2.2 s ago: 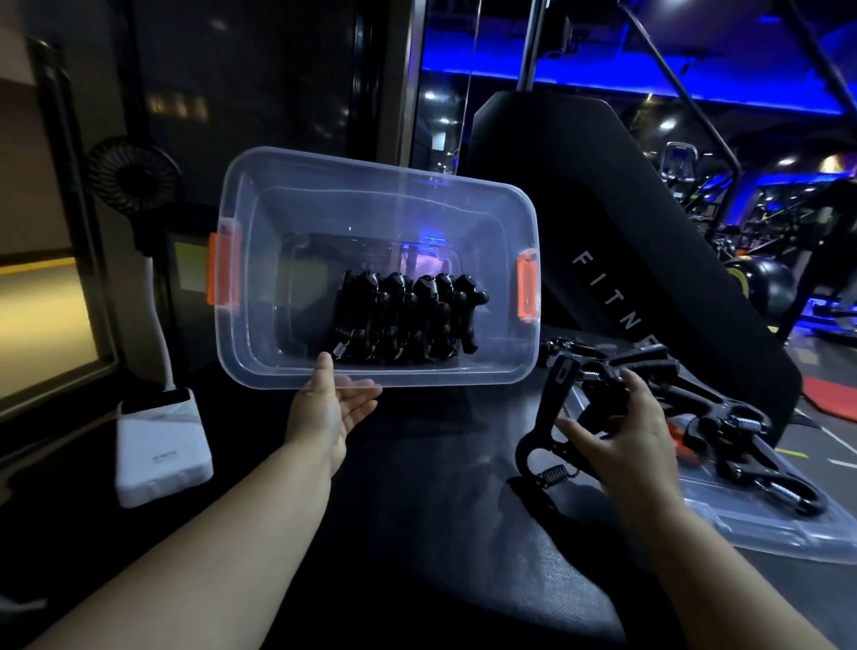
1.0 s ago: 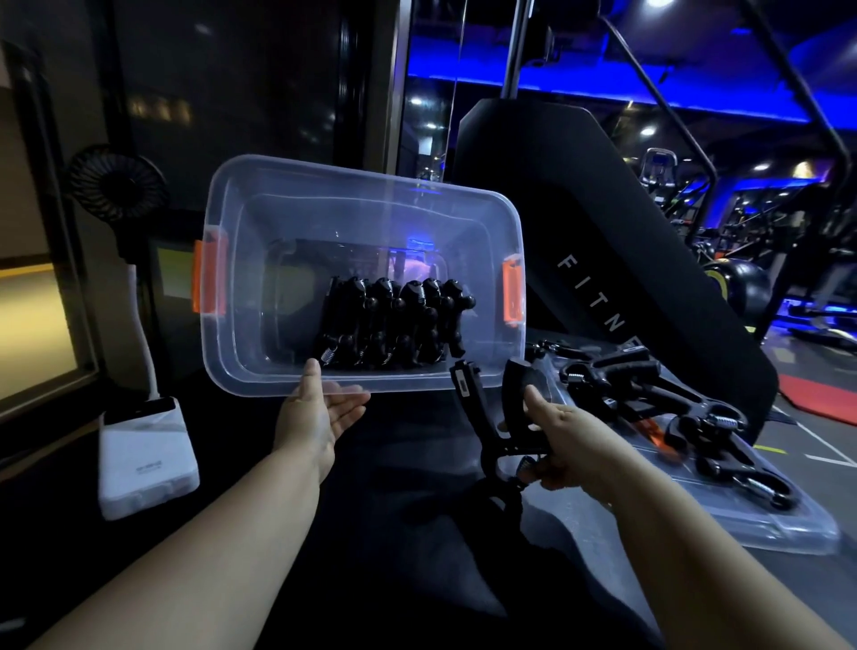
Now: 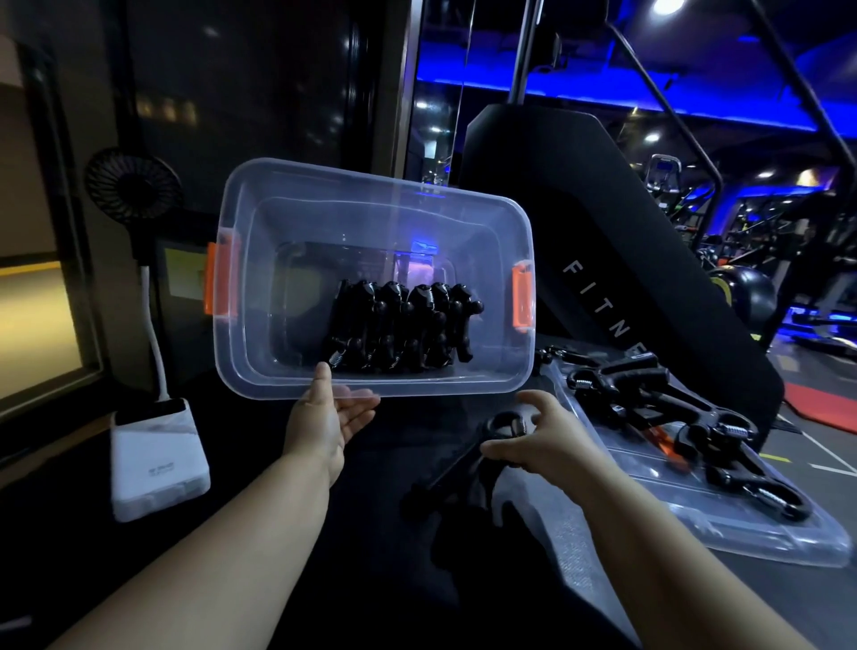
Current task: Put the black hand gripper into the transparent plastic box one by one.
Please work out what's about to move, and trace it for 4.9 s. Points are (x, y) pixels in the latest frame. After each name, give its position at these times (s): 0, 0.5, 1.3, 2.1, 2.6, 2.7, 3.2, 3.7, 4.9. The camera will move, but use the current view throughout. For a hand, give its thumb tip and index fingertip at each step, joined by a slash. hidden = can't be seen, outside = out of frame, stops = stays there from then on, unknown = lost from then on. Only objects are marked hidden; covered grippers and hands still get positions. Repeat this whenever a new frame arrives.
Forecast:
black hand gripper: (471, 458) (471, 416) (364, 305) (321, 324) (323, 323) (322, 323) (330, 323) stops
left hand: (322, 364)/(348, 388) (322, 362)/(349, 387) (319, 363)/(353, 388) (289, 372)/(350, 388) (277, 361)/(339, 373) (277, 359)/(337, 371) (314, 363)/(350, 380) (366, 373)/(377, 392) (372, 375)/(389, 392)
right hand: (479, 450)/(507, 400) (472, 410)/(488, 352) (374, 324)/(381, 256) (333, 321)/(336, 276) (330, 314)/(344, 277) (329, 314)/(344, 276) (403, 325)/(425, 295) (582, 395)/(598, 380) (660, 461)/(704, 449)

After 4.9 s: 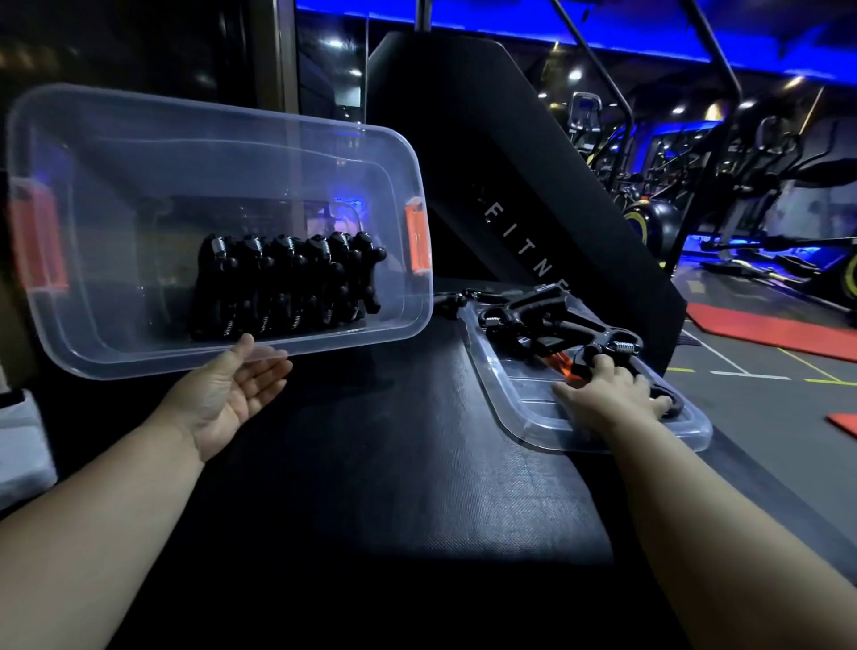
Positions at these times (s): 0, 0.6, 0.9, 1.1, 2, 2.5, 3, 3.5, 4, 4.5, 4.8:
black hand gripper: (632, 390) (616, 389) (613, 387) (601, 383) (558, 388) (518, 398) (441, 412) (380, 424) (392, 427) stops
left hand: (252, 335)/(272, 351) (252, 337)/(268, 352) (254, 336)/(273, 351) (254, 334)/(269, 349) (256, 333)/(244, 357) (257, 334)/(244, 359) (255, 331)/(236, 357) (251, 331)/(233, 361) (252, 335)/(217, 363) (243, 343)/(210, 365) (241, 350)/(197, 366)
right hand: (557, 383)/(597, 367) (564, 384)/(600, 385) (556, 386)/(591, 382) (552, 385)/(577, 380) (513, 382)/(540, 391) (479, 389)/(505, 399) (402, 428)/(424, 414) (359, 439)/(374, 416) (377, 399)/(395, 377) (366, 414)/(388, 371) (374, 416)/(397, 362)

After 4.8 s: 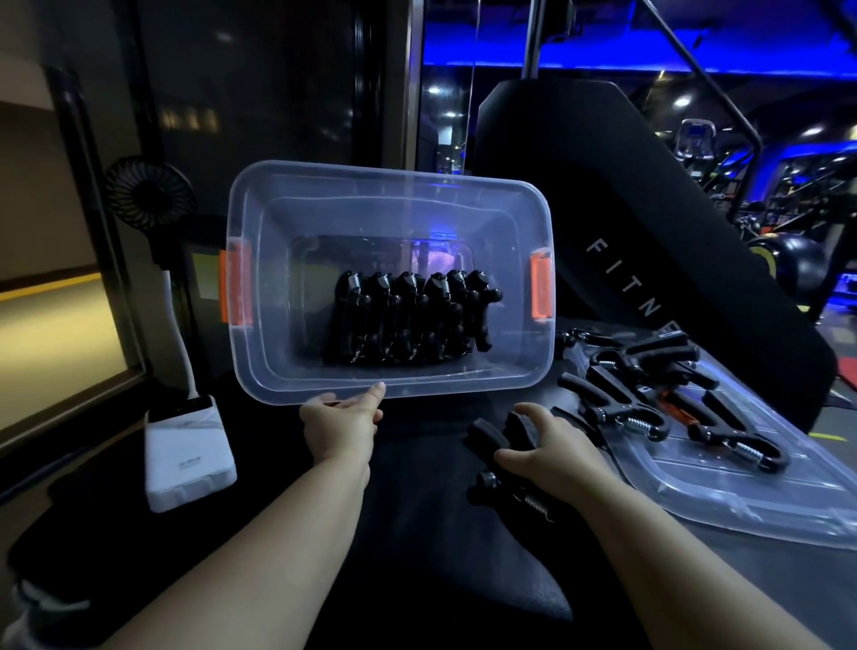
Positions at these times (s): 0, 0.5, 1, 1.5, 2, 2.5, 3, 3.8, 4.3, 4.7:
black hand gripper: (516, 469) (525, 451) (517, 417) (504, 415) (496, 414) (482, 413) (460, 414) (494, 401) (490, 390) (452, 328)
right hand: (495, 455)/(515, 402) (501, 448)/(529, 393) (485, 412)/(534, 333) (486, 449)/(509, 400) (486, 457)/(497, 419) (488, 444)/(477, 406) (467, 440)/(449, 432) (473, 411)/(478, 414) (475, 384)/(485, 398) (446, 339)/(468, 333)

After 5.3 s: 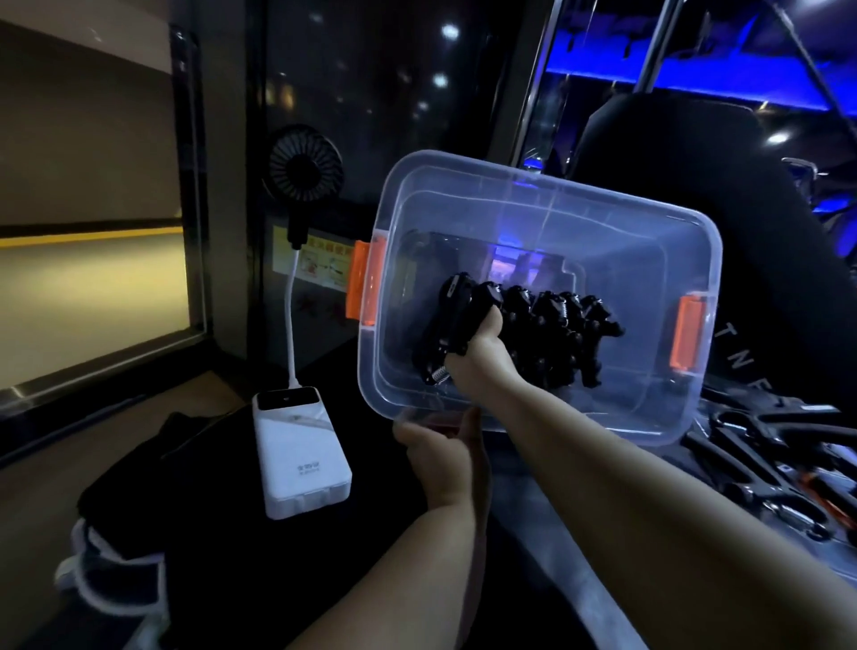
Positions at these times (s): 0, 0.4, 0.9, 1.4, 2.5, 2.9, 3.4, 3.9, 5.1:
black hand gripper: (453, 328) (446, 326) (442, 325) (435, 325) (426, 321) stops
black hand gripper: (763, 489) (763, 489) (763, 489) (763, 489) (763, 489) (763, 489) (763, 489) (758, 486) (764, 471)
left hand: (483, 408)/(425, 411) (448, 379)/(431, 407) (434, 402)/(405, 403) (434, 395)/(417, 403) (437, 386)/(418, 400) (432, 395)/(417, 402) (433, 395)/(412, 400) (452, 392)/(414, 404) (454, 391)/(408, 403)
right hand: (451, 352)/(488, 312) (442, 345)/(479, 297) (437, 338)/(453, 326) (433, 338)/(452, 323) (425, 336)/(456, 321) (490, 353)/(523, 348) (637, 417)/(664, 408) (692, 469)/(727, 460) (724, 457)/(764, 487)

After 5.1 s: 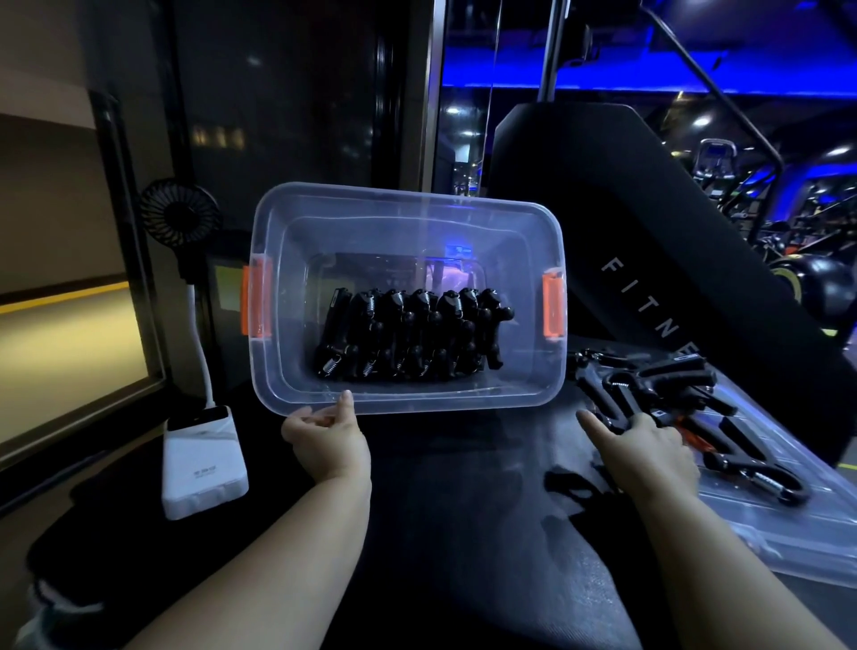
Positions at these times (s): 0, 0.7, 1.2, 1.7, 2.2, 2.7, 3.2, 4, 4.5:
black hand gripper: (620, 415) (576, 396) (565, 398) (555, 390) (523, 370) (422, 321) (328, 322) stops
left hand: (343, 388)/(309, 406) (344, 388)/(310, 406) (344, 388)/(310, 406) (344, 389)/(312, 408) (345, 390)/(314, 407) (304, 403)/(313, 406) (311, 412)/(317, 411) (311, 406)/(319, 407) (317, 402)/(320, 407)
right hand: (583, 409)/(629, 430) (535, 427)/(586, 400) (539, 438)/(555, 394) (559, 418)/(574, 399) (543, 364)/(568, 324) (390, 342)/(417, 301) (330, 335)/(330, 295) (311, 344)/(326, 292) (370, 311)/(392, 290)

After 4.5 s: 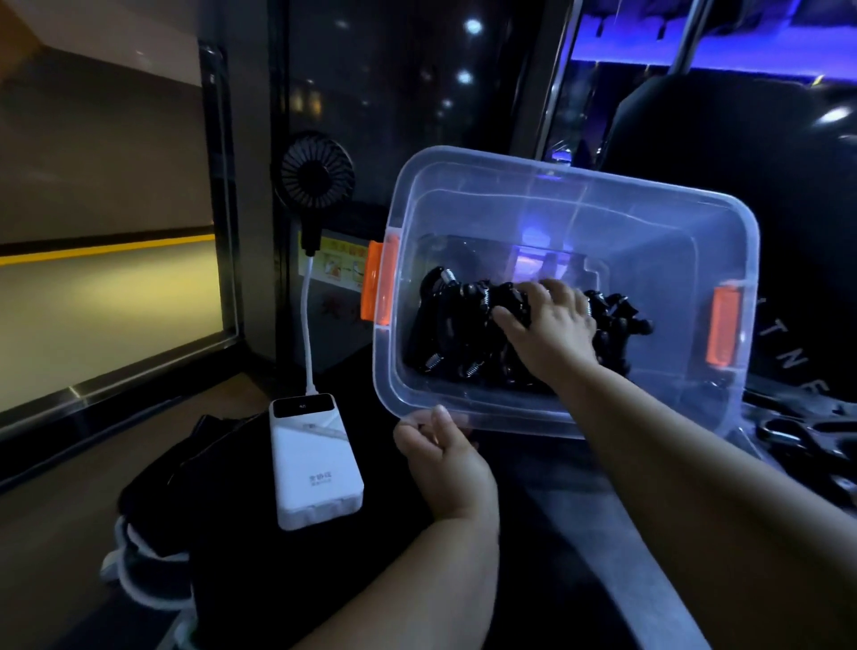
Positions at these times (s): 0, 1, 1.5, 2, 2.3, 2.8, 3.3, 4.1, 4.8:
transparent plastic box with orange latches: (560, 295) (545, 304) (537, 306) (539, 303) (545, 299) (545, 295) (558, 293) (567, 291) (567, 291)
left hand: (434, 409)/(439, 416) (563, 415)/(553, 443) (595, 411)/(564, 436) (599, 408)/(573, 436) (611, 405)/(578, 449) (612, 397)/(586, 436) (618, 396)/(588, 431) (621, 403)/(580, 427) (620, 408)/(580, 432)
right hand: (496, 309)/(519, 285) (693, 391)/(711, 401) (693, 394)/(709, 407) (705, 397)/(701, 412) (704, 389)/(701, 406) (715, 379)/(705, 406) (756, 371)/(727, 397) (675, 368)/(682, 367) (653, 388)/(675, 382)

